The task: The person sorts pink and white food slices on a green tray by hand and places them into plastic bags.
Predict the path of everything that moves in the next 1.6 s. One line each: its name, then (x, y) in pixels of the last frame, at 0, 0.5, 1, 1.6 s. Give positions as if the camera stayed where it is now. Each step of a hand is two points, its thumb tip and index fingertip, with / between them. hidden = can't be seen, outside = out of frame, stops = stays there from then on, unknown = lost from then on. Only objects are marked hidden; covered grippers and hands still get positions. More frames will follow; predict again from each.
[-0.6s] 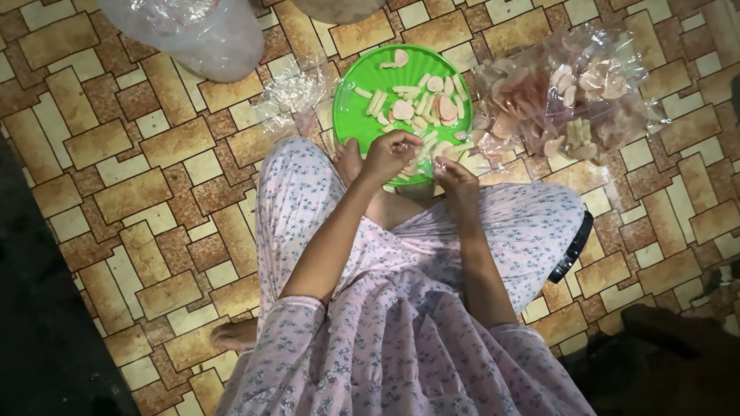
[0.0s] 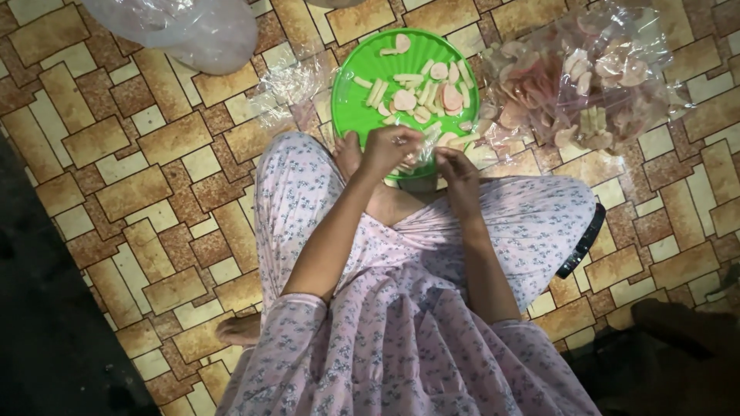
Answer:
small clear plastic bag: (427, 146) (394, 119) (395, 118) (423, 145)
left hand: (422, 150)/(424, 137) (390, 115)/(385, 102) (385, 114)/(378, 102) (410, 141)/(415, 131)
right hand: (435, 156)/(436, 146) (415, 159)/(407, 145) (400, 134)/(409, 120) (438, 153)/(447, 149)

